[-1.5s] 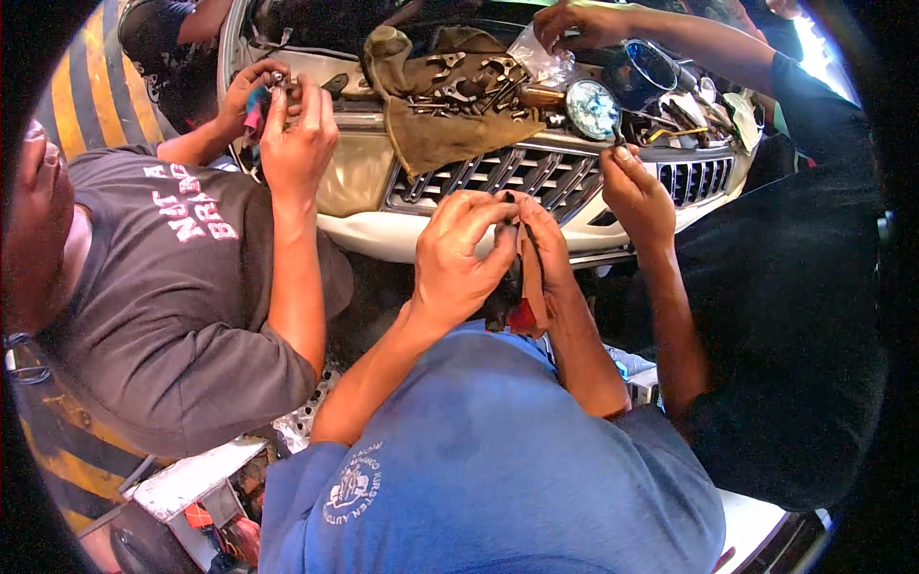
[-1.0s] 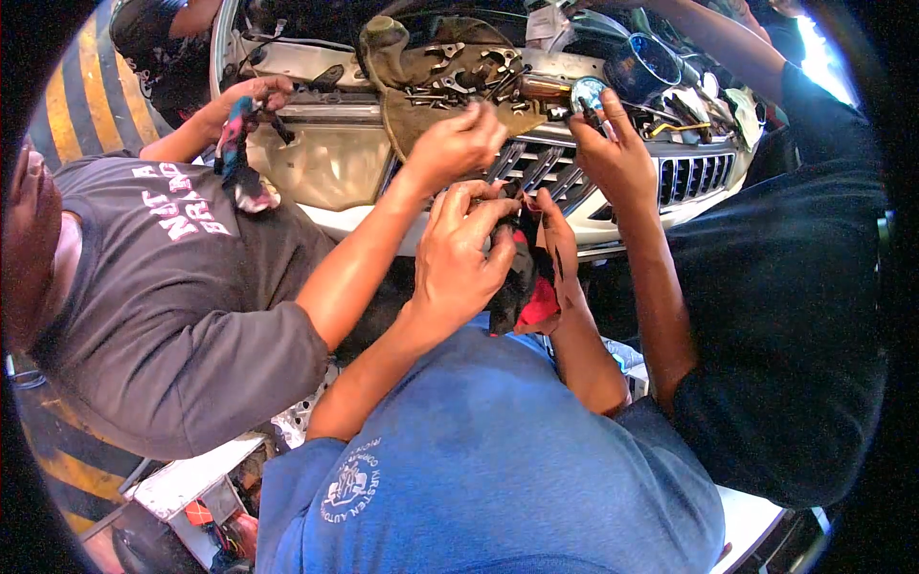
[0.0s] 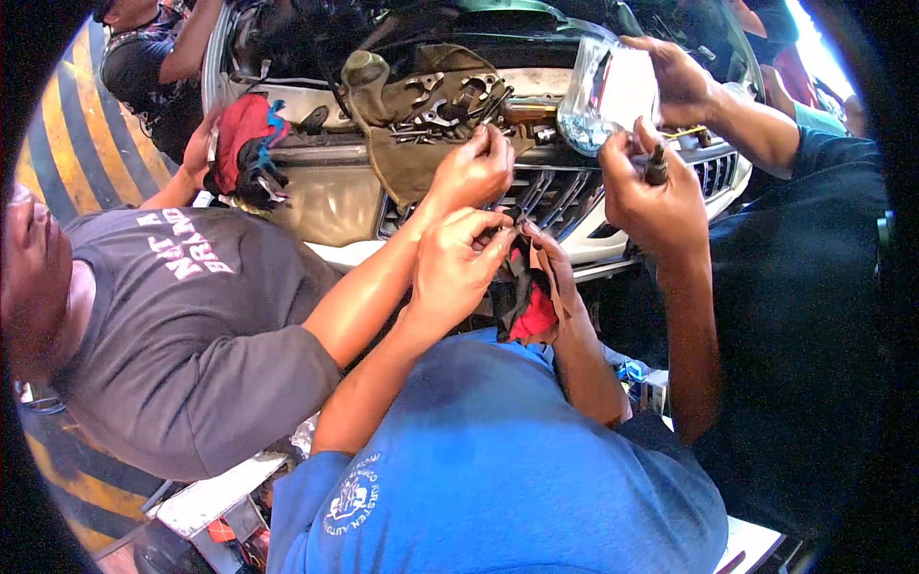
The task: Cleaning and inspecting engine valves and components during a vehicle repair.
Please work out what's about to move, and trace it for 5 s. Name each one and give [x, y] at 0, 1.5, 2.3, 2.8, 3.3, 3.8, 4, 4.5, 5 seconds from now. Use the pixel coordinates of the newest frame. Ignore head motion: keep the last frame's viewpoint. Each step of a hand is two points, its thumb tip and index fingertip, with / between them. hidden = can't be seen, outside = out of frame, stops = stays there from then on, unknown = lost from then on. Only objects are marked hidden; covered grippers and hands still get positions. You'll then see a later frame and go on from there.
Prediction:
red, black and tan rag: [528, 290] [543, 268] [545, 247] [517, 258] [521, 230] [510, 246] [505, 252] [491, 231] [499, 233]
small metal engine fitting: hidden hidden [496, 153] [509, 200] [502, 212] [491, 206] [486, 204] [475, 199] [489, 202]
left hand: [508, 233]/[506, 222] [494, 125]/[485, 116] [485, 154]/[484, 147] [507, 211]/[507, 195] [488, 212]/[488, 203] [500, 223]/[499, 202] [502, 213]/[495, 197] [475, 197]/[469, 193] [483, 208]/[479, 204]
right hand: [532, 229]/[505, 215] [552, 218]/[531, 211] [571, 188]/[547, 171] [516, 193]/[507, 185] [567, 162]/[521, 157] [514, 176]/[502, 175] [517, 177]/[487, 172] [485, 201]/[487, 188] [492, 185]/[483, 182]

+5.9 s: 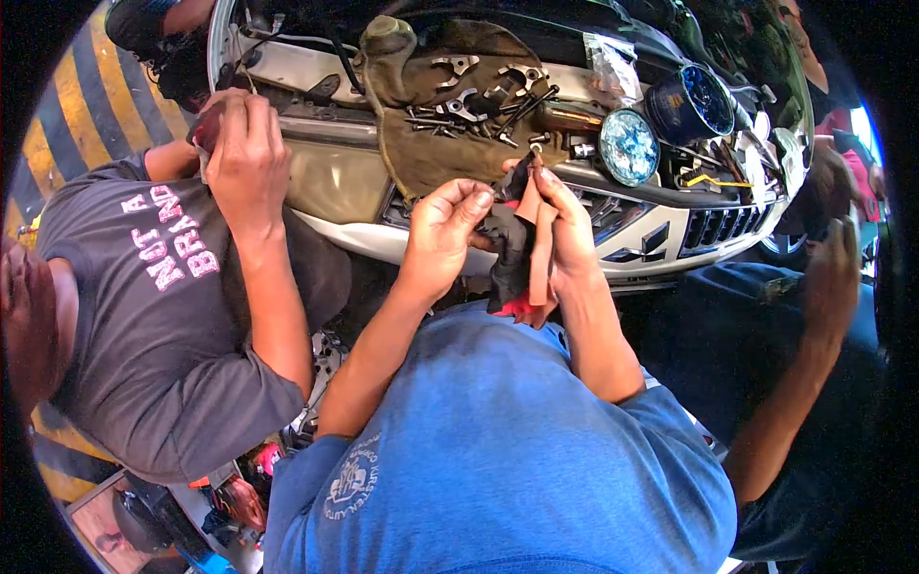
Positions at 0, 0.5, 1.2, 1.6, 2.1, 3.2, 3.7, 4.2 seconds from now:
red, black and tan rag: [520, 247] [502, 252] [510, 260] [537, 265] [530, 272] [576, 237] stops
small metal engine fitting: hidden hidden [485, 206] [511, 227] [514, 228] hidden hidden hidden
left hand: [490, 199]/[496, 199] [487, 199]/[489, 198] [487, 218]/[488, 207] [495, 235]/[499, 218] [515, 238]/[506, 217] [543, 144]/[542, 134] [526, 135]/[526, 125] [520, 140]/[513, 128]
right hand: [544, 171]/[512, 166] [499, 193]/[494, 178] [492, 225]/[496, 178] [546, 205]/[540, 189] [528, 216]/[527, 200] [584, 191]/[584, 180] [580, 192]/[578, 181] [580, 192]/[577, 183]

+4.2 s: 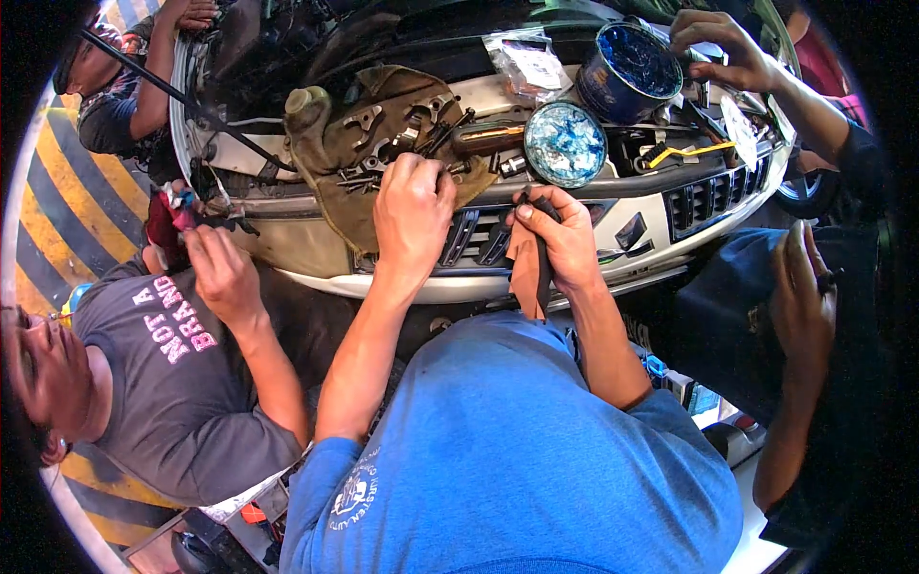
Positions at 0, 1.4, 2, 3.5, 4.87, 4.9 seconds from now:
red, black and tan rag: [528, 261] [526, 292] [462, 286] [486, 318] stops
small metal engine fitting: hidden [446, 193] [449, 245] [444, 272] stops
left hand: [445, 174]/[437, 163] [429, 198]/[440, 186] [451, 249]/[452, 234] [438, 265]/[452, 274] [447, 268]/[453, 270] [446, 267]/[454, 270]
right hand: [522, 209]/[519, 199] [538, 217]/[515, 210] [456, 237]/[460, 226] [464, 290]/[457, 269] [468, 280]/[461, 263] [468, 279]/[461, 263]

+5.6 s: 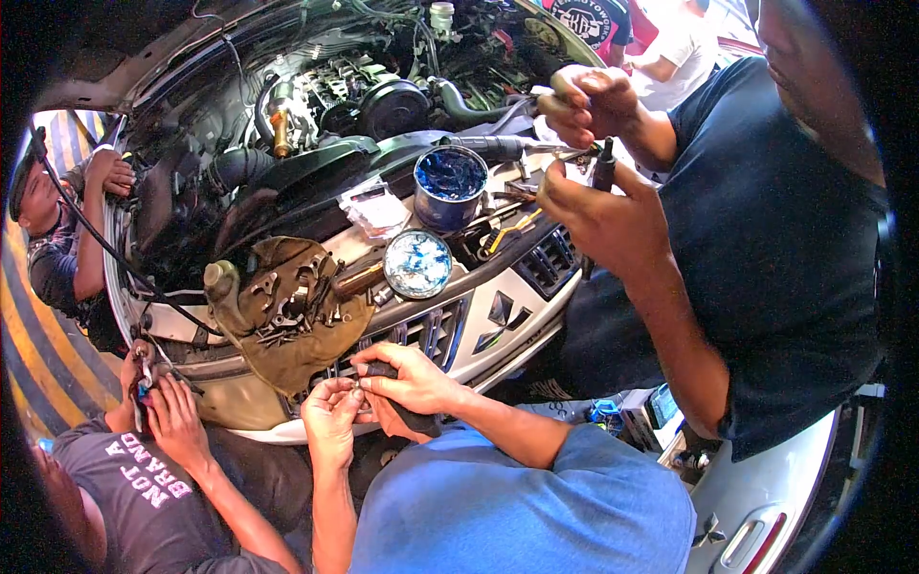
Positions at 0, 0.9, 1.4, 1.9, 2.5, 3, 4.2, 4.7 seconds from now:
small metal engine fitting: [356, 383] [356, 383] [349, 381] [346, 383] [347, 386] [352, 381] [341, 368] hidden
left hand: [357, 389]/[354, 384] [360, 393]/[350, 387] [359, 392]/[348, 386] [347, 389]/[350, 387] [338, 386]/[344, 386] [351, 387]/[350, 382] [355, 379]/[346, 372] [361, 377]/[348, 372]
right hand: [367, 380]/[360, 366] [362, 382]/[360, 378] [355, 381]/[355, 375] [356, 379]/[353, 378] [358, 385]/[354, 375] [362, 384]/[358, 374] [348, 357]/[341, 362] [352, 359]/[347, 354]

